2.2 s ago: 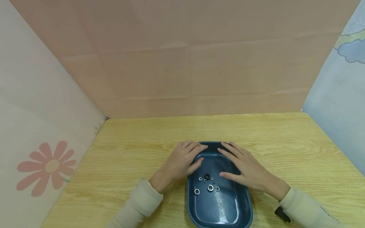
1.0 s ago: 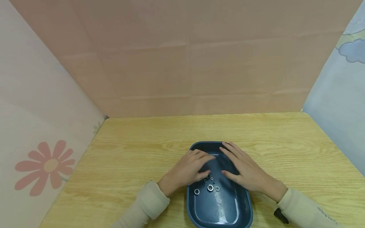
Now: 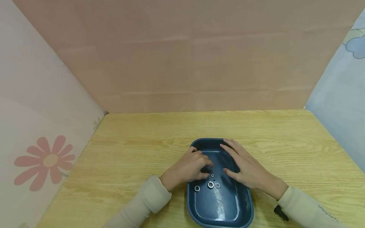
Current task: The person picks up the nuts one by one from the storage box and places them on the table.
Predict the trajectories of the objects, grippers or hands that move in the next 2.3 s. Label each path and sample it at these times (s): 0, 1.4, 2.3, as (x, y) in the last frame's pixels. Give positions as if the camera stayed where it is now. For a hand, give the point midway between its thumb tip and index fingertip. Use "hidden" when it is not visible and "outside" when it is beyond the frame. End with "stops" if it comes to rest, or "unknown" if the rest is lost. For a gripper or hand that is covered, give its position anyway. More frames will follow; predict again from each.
black hex nut: hidden (209, 172) (208, 164)

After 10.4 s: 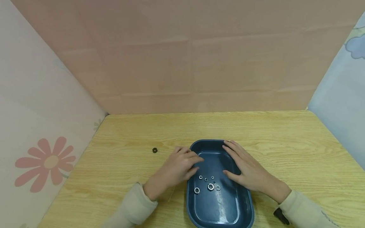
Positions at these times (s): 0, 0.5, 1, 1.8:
left hand: (204, 167) (207, 171) (208, 171) (206, 180)

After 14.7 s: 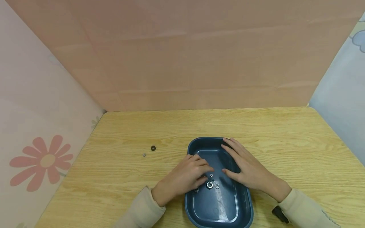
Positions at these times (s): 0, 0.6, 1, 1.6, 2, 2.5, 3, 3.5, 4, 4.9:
large silver nut: (210, 185) (210, 185) (210, 185) (210, 185) (210, 185) (210, 184) (211, 181) (211, 180) (211, 179) (210, 176)
left hand: (215, 178) (217, 182) (218, 184) (216, 187) (215, 189) (216, 188) (216, 186) (215, 184) (216, 184) (215, 181)

